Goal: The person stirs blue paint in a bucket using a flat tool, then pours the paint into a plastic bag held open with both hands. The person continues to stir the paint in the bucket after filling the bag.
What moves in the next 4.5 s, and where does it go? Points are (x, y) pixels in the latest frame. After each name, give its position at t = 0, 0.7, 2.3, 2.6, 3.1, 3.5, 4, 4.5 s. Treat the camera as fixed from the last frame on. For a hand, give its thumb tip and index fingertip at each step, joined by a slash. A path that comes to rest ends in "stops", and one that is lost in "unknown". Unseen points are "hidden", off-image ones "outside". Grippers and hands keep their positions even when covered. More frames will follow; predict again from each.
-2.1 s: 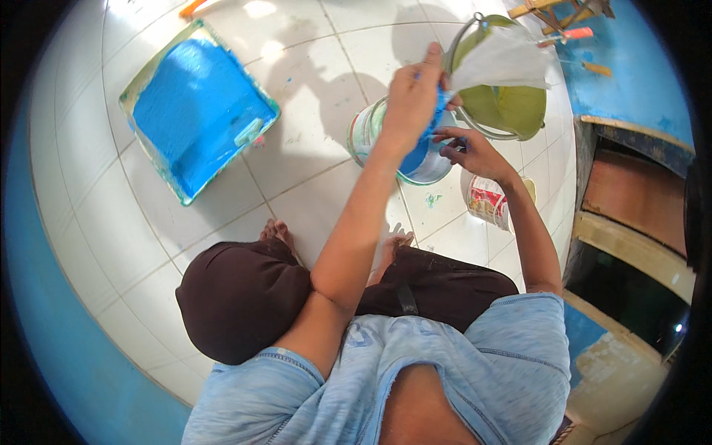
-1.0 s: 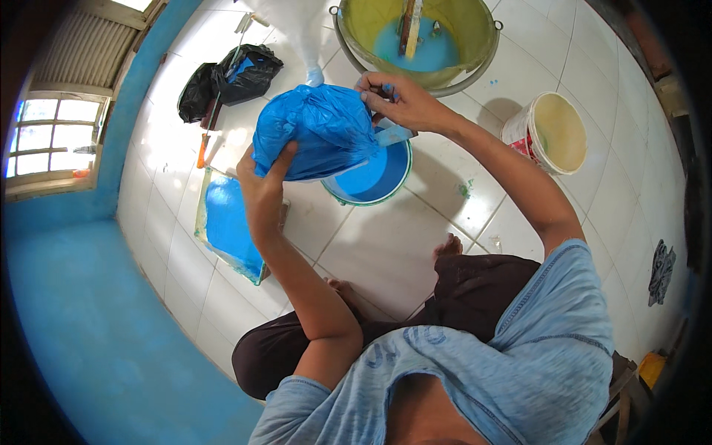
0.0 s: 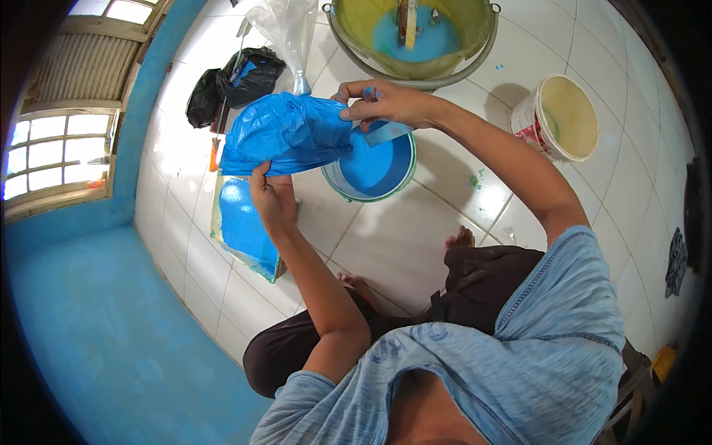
knotted plastic bag of blue paint: (287, 135) (299, 149) (308, 187) (320, 181) (309, 178) (298, 161) (312, 115) (316, 121)
left hand: (262, 161)/(261, 141) (301, 156)/(284, 141) (277, 236)/(281, 171) (284, 236)/(276, 174) (244, 204)/(264, 177) (240, 143)/(263, 135) (255, 94)/(258, 76) (289, 83)/(287, 83)
right hand: (340, 115)/(342, 115) (350, 132)/(352, 130) (354, 194)/(347, 177) (355, 155)/(363, 146) (360, 181)/(363, 181) (332, 133)/(340, 107) (339, 40)/(346, 46) (313, 115)/(313, 90)

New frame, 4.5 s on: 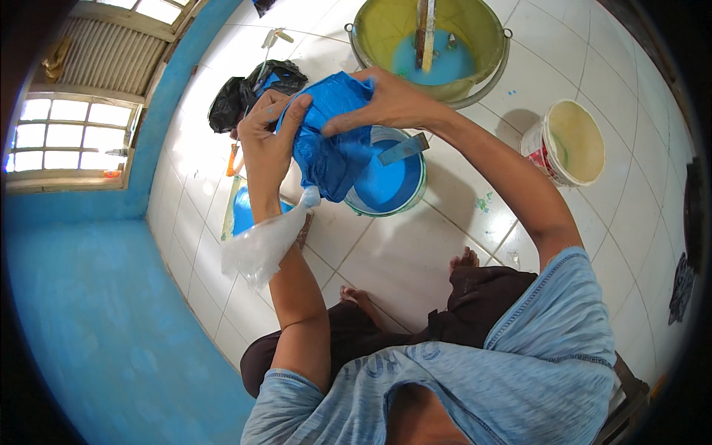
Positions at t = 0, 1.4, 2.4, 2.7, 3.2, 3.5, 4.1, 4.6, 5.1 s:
knotted plastic bag of blue paint: (332, 136) (327, 171) (325, 152) (329, 140) (332, 128) (337, 134) (337, 140) (328, 146) (326, 158)
left hand: (308, 99)/(306, 98) (296, 119)/(294, 133) (306, 157)/(291, 147) (284, 150)/(279, 146) (307, 160)/(286, 118) (299, 119)/(297, 110) (288, 119)/(301, 113) (296, 142)/(299, 120) (328, 144)/(322, 124)
right hand: (329, 130)/(330, 107) (315, 168)/(316, 150) (300, 130)/(311, 127) (320, 117)/(334, 119) (332, 89)/(327, 93) (319, 122)/(327, 114) (329, 137)/(337, 126) (348, 140)/(342, 134) (335, 150)/(324, 144)

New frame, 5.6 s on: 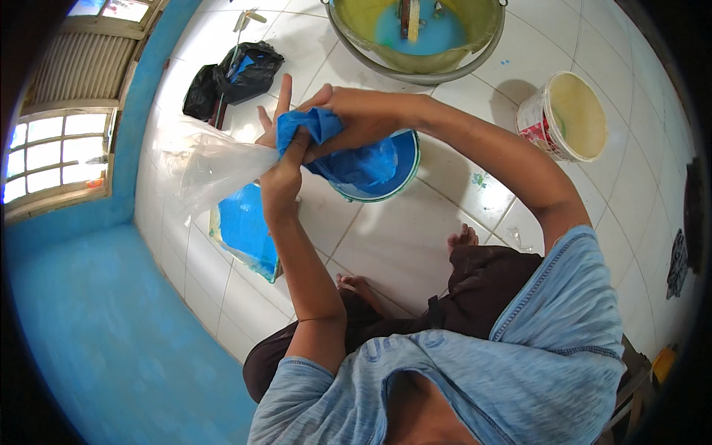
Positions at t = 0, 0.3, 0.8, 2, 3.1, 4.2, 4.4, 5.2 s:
knotted plastic bag of blue paint: (316, 139) (314, 145) (306, 158) (308, 154) (309, 142) (301, 133) (306, 134) (307, 146)
left hand: (310, 123)/(326, 103) (295, 117)/(318, 108) (304, 137)/(318, 129) (273, 116)/(277, 91) (303, 134)/(292, 126) (278, 115)/(268, 110) (279, 114)/(267, 110) (283, 128)/(269, 124)
right hand: (317, 158)/(296, 144) (324, 153)/(301, 140) (327, 160)/(328, 153) (343, 144)/(334, 136) (338, 154)/(350, 140) (329, 134)/(334, 119) (333, 128)/(344, 113) (348, 152)/(349, 142)

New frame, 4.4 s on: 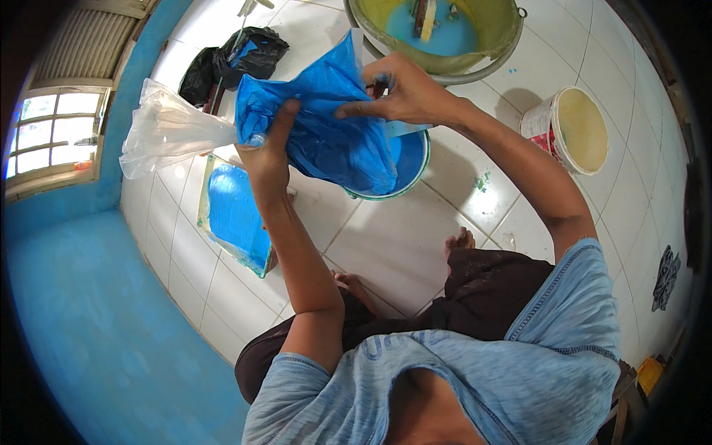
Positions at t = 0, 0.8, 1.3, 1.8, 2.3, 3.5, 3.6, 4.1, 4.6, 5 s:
knotted plastic bag of blue paint: (318, 122) (315, 136) (327, 116) (326, 130) (323, 120) (327, 104) (328, 101) (316, 102) (325, 106) (334, 128)
left hand: (293, 98)/(278, 92) (295, 113)/(280, 108) (318, 94)/(299, 105) (313, 99)/(282, 123) (308, 89)/(283, 112) (321, 102)/(295, 79) (307, 115)/(289, 90) (298, 107)/(290, 94) (311, 105)/(312, 91) (319, 117)/(320, 98)
right hand: (348, 119)/(359, 104) (355, 145)/(357, 135) (342, 128)/(342, 109) (361, 141)/(363, 132) (345, 142)/(345, 127) (337, 106)/(333, 90) (343, 94)/(339, 78) (327, 120)/(326, 86) (324, 138)/(325, 118) (353, 152)/(355, 138)

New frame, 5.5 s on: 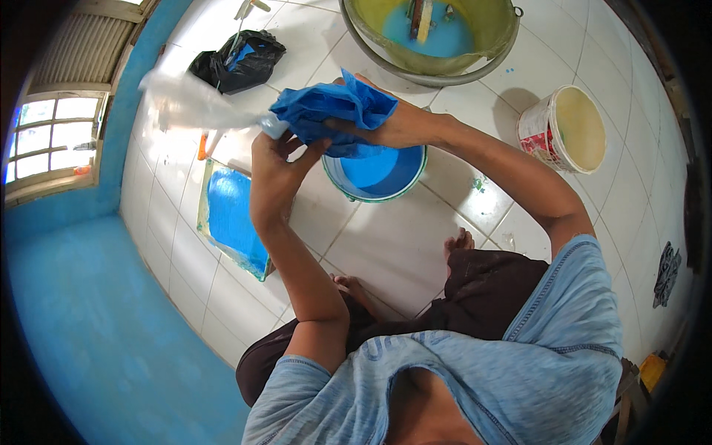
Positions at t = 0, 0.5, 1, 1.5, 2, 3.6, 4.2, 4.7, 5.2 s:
knotted plastic bag of blue paint: (328, 113) (342, 104) (333, 113) (323, 114) (322, 107) (321, 127) (313, 128) (307, 130) (316, 129)
left hand: (329, 145)/(313, 115) (302, 139)/(292, 120) (326, 115)/(316, 90) (328, 115)/(317, 104) (318, 104)/(303, 98) (290, 109)/(294, 98) (269, 102)/(279, 89) (284, 114)/(296, 100) (277, 110)/(294, 97)
right hand: (342, 130)/(323, 103) (352, 115)/(345, 88) (339, 160)/(332, 128) (339, 155)/(320, 123) (328, 131)/(326, 104) (348, 149)/(357, 124) (364, 153)/(359, 131) (338, 157)/(335, 131) (357, 157)/(354, 133)

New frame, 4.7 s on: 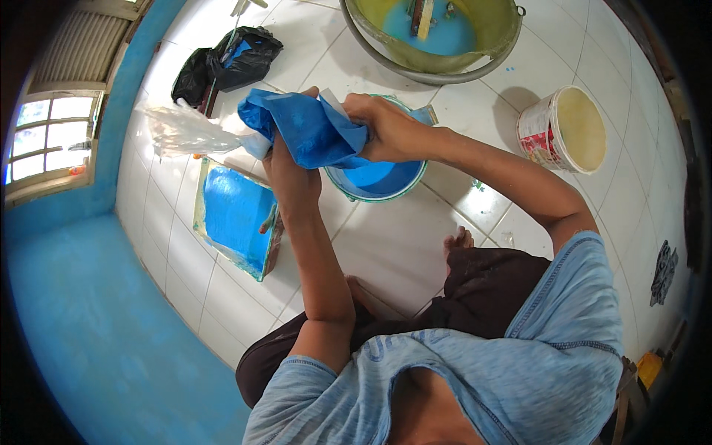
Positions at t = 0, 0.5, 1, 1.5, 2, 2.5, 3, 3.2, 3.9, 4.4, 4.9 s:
knotted plastic bag of blue paint: (307, 128) (317, 128) (312, 117) (311, 129) (315, 123) (314, 116) (321, 120) (314, 119) (327, 106) (396, 117) (410, 124)
left hand: (284, 112)/(296, 97) (277, 107)/(295, 95) (305, 110)/(316, 97) (301, 118)/(311, 95) (289, 109)/(306, 96) (300, 112)/(309, 100) (342, 132)/(308, 110) (356, 140)/(325, 113) (347, 112)/(355, 97) (395, 120)/(383, 108) (399, 119)/(379, 108)
right hand: (339, 156)/(335, 129) (358, 156)/(355, 132) (334, 155)/(319, 126) (361, 163)/(358, 146) (356, 170)/(350, 158) (339, 159)/(337, 141) (354, 133)/(351, 109) (341, 143)/(328, 97) (352, 158)/(340, 117) (378, 150)/(374, 130) (369, 145)/(392, 143)

